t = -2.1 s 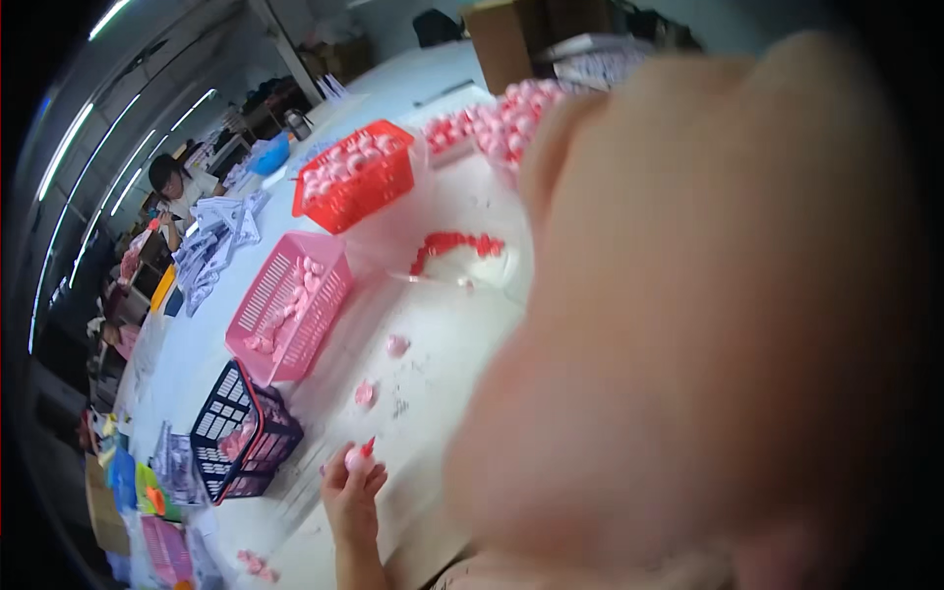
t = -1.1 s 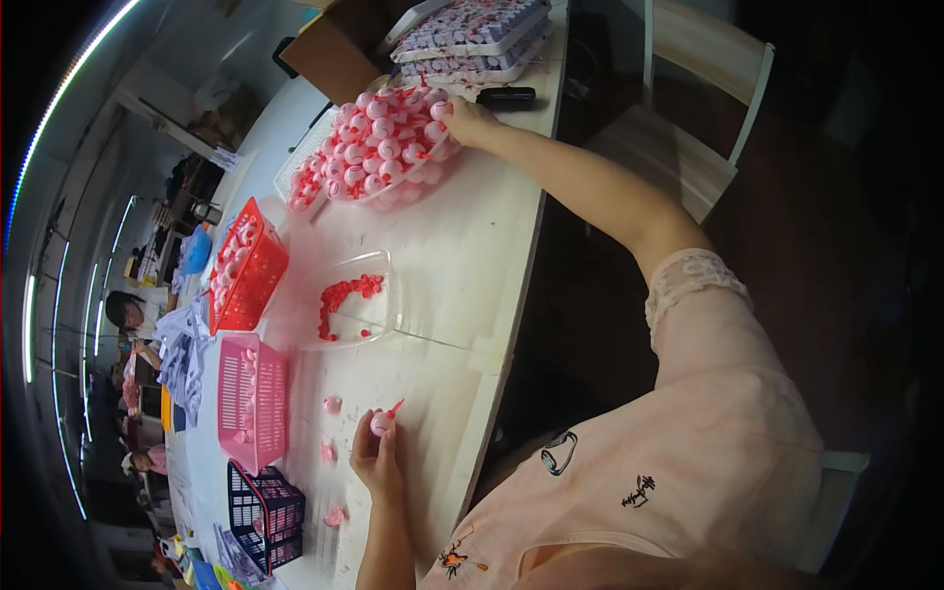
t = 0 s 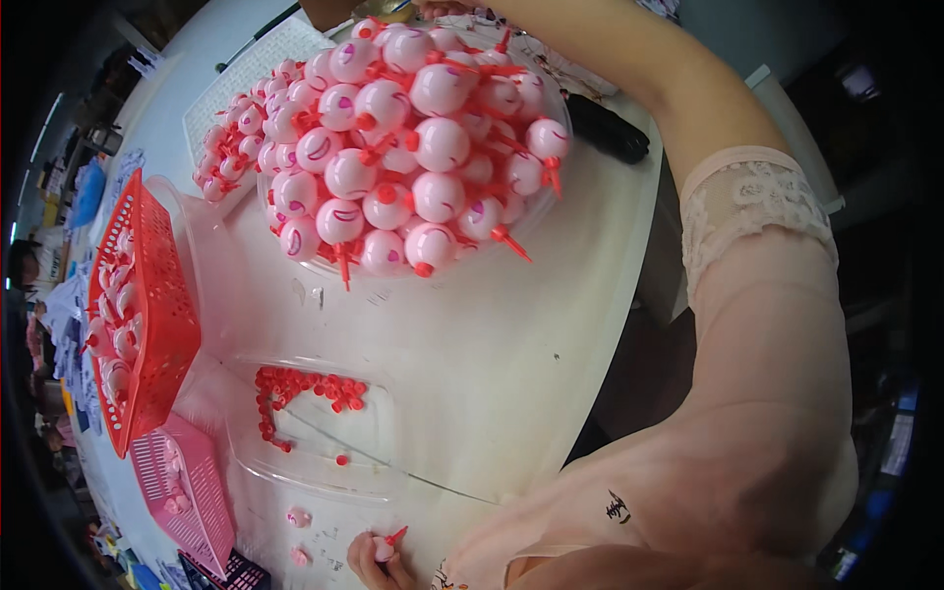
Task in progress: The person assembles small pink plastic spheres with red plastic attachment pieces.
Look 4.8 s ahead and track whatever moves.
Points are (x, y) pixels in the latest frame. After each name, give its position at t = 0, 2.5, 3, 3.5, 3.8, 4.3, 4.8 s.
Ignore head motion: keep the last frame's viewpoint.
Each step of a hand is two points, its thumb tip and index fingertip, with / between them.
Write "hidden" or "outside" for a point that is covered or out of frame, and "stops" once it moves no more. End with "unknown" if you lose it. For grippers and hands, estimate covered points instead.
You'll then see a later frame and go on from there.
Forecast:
pink sphere with red stem: (382, 549) (418, 558) (395, 566) (375, 572) (363, 575) (329, 586) outside
left hand: (381, 548)/(357, 535) (433, 558)/(414, 559) (380, 589)/(360, 581) outside (378, 584)/(358, 572) outside/(313, 572) outside/(323, 572)
right hand: (422, 18)/(426, 26) outside outside outside outside outside outside/(328, 574)

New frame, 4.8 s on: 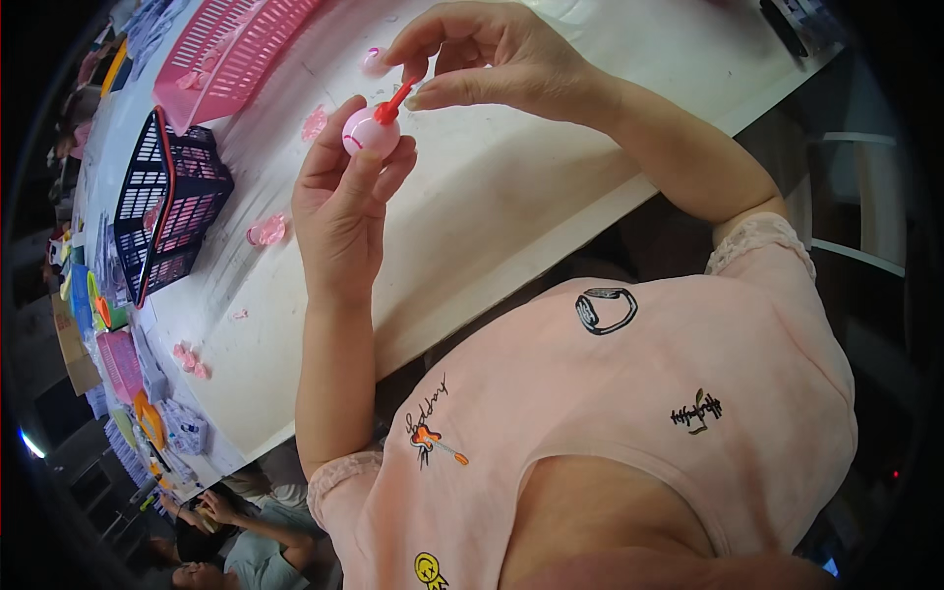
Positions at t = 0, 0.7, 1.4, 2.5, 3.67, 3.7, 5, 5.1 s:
pink sphere with red stem: (370, 133) (392, 148) outside hidden hidden hidden hidden hidden
small pink shell piece with magenta marking: (257, 236) (257, 236) (257, 236) (257, 236) (270, 180) (266, 180) (241, 184) (233, 187)
left hand: (365, 145)/(360, 105) (405, 164)/(382, 127) (380, 142)/(359, 103) (254, 241)/(231, 217) (289, 182)/(268, 156) (281, 182)/(262, 159) (251, 184)/(235, 162) (243, 186)/(229, 164)
right hand: (420, 106)/(396, 67) (427, 133)/(413, 118) outside (354, 123)/(348, 115) (355, 57)/(354, 43) (359, 59)/(356, 40) (313, 125)/(309, 122) (307, 125)/(311, 131)

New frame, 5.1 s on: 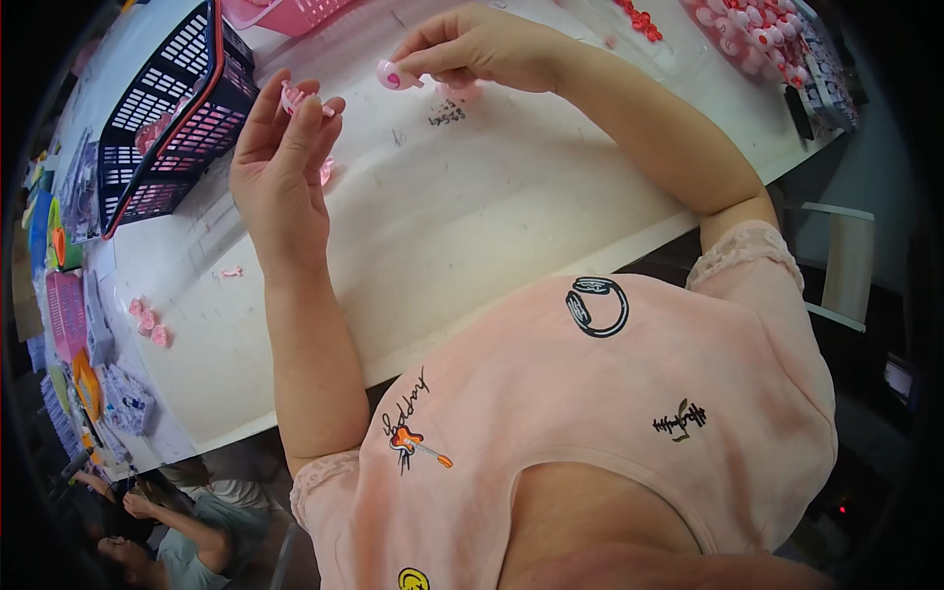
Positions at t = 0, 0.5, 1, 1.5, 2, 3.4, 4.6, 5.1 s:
small pink shell piece with magenta marking: (297, 100) (196, 111) (245, 103) (374, 110) (387, 113) (405, 141) (288, 103) (338, 105)
pink plastic shell piece: (325, 171) (325, 171) (372, 84) (411, 108) (439, 84) (427, 130) (304, 102) (356, 101)
pink plastic shell piece: (394, 75) (402, 90) (409, 104) stops
left hand: (311, 103)/(293, 76) (192, 119)/(194, 95) (248, 107)/(240, 80) (399, 132)/(376, 86) (414, 136)/(379, 85) (434, 162)/(408, 99) (290, 107)/(278, 80) (336, 113)/(332, 78)
right hand: (403, 66)/(397, 76) (346, 131)/(340, 109) (378, 101)/(375, 105) (430, 101)/(414, 103) (454, 91)/(428, 82) (450, 125)/(427, 125) (465, 92)/(458, 65) (456, 97)/(452, 71)

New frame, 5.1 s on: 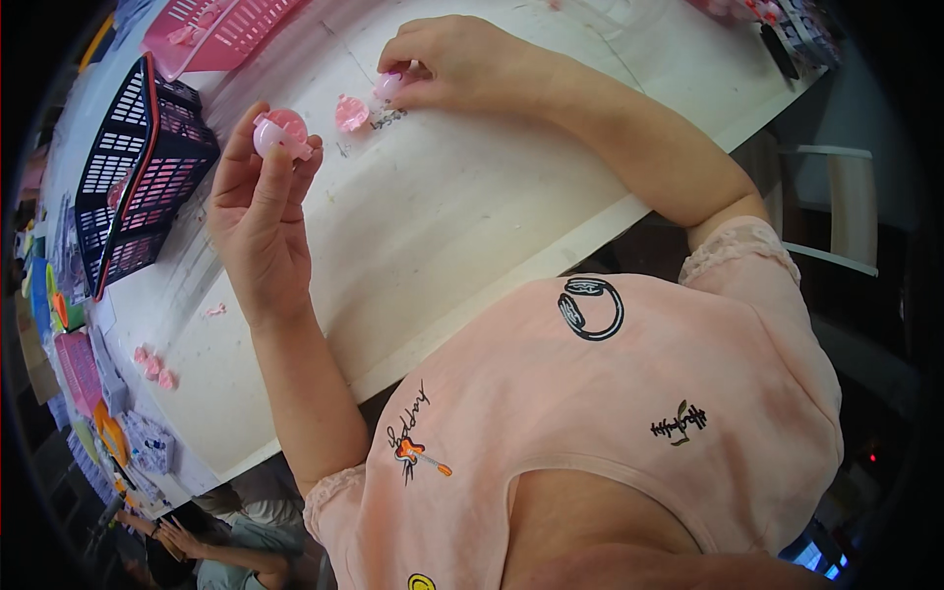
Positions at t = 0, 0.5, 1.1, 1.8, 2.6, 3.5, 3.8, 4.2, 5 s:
small pink shell piece with magenta marking: (270, 139) (314, 133) (328, 136) (326, 133) (324, 137) (332, 137) (332, 133) (329, 143) (272, 135)
pink plastic shell piece: (288, 130) (328, 117) (332, 114) hidden hidden hidden hidden hidden (287, 124)
pink plastic shell piece: (388, 87) (353, 111) (352, 120) (349, 114) (351, 117) (356, 117) (352, 116) (352, 126) (408, 94)
left hand: (269, 147)/(264, 111) (330, 148)/(298, 103) (348, 153)/(315, 101) (348, 152)/(314, 99) (350, 157)/(311, 104) (362, 154)/(321, 99) (362, 154)/(321, 100) (361, 159)/(322, 109) (286, 135)/(272, 103)
right hand: (399, 97)/(391, 71) (365, 142)/(351, 104) (371, 140)/(351, 98) (369, 136)/(347, 89) (371, 138)/(336, 97) (369, 134)/(340, 104) (368, 132)/(335, 101) (366, 126)/(348, 109) (403, 77)/(400, 72)

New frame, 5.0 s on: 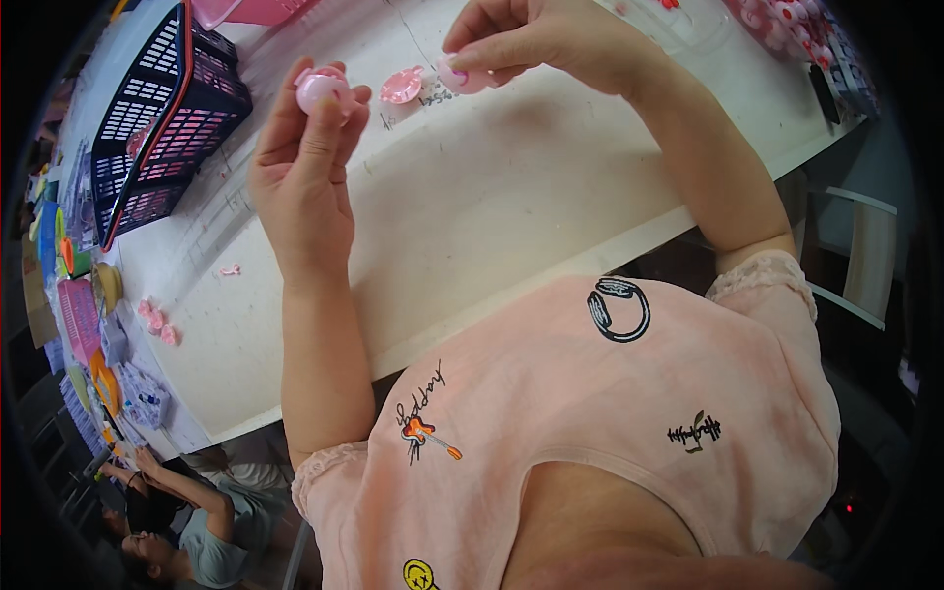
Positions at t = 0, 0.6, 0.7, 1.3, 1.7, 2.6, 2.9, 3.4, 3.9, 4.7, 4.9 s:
small pink shell piece with magenta marking: (316, 96) (397, 111) (401, 105) (388, 116) (382, 121) (386, 121) (384, 123) (393, 118) (350, 110) (382, 117) (385, 118)
pink plastic shell piece: (333, 86) hidden hidden hidden hidden hidden hidden hidden (364, 98) (392, 101) (372, 98)
pink plastic shell piece: (401, 86) (412, 100) (418, 99) (418, 109) (415, 114) (415, 111) (410, 114) (408, 113) (407, 80) stops
pink plastic shell piece: (465, 74) hidden hidden hidden hidden hidden hidden hidden (480, 68) (422, 91) (418, 101)
left hand: (332, 97)/(319, 62) (423, 127)/(396, 69) (428, 129)/(402, 69) (423, 136)/(385, 77) (423, 142)/(385, 80) (423, 142)/(388, 78) (423, 145)/(390, 79) (423, 131)/(393, 72) (364, 119)/(338, 82) (406, 139)/(367, 77) (414, 143)/(372, 78)
right hand: (464, 55)/(458, 50) (419, 108)/(420, 95) (426, 96)/(421, 92) (426, 94)/(419, 102) (430, 94)/(415, 108) (433, 89)/(421, 108) (422, 98)/(417, 111) (413, 119)/(417, 113) (499, 50)/(491, 10) (440, 119)/(411, 63) (441, 126)/(411, 74)

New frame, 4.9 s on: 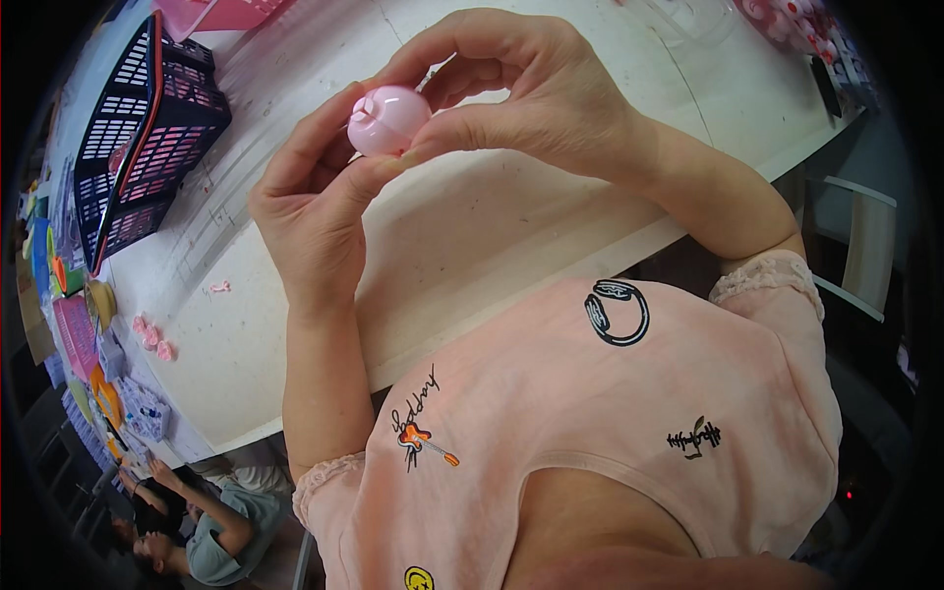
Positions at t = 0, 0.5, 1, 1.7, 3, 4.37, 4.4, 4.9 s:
small pink shell piece with magenta marking: (366, 130) (284, 116) (334, 116) (357, 115) (372, 119) (377, 138) (379, 137) (401, 123)
pink plastic shell piece: (351, 109) (302, 106) (348, 116) (376, 111) (400, 110) (399, 124) (401, 123) (408, 105)
pink plastic shell piece: (400, 114) (427, 3) stops
left hand: (398, 157)/(350, 86) (300, 124)/(274, 84) (364, 129)/(324, 78) (393, 136)/(355, 74) (396, 139)/(361, 84) (407, 160)/(368, 96) (410, 158)/(372, 96) (417, 133)/(382, 97)
right hand: (426, 141)/(391, 82) (474, 41)/(470, 33) (373, 119)/(360, 84) (394, 101)/(390, 103) (413, 111)/(395, 96) (413, 122)/(408, 116) (417, 119)/(411, 113) (419, 118)/(424, 104)

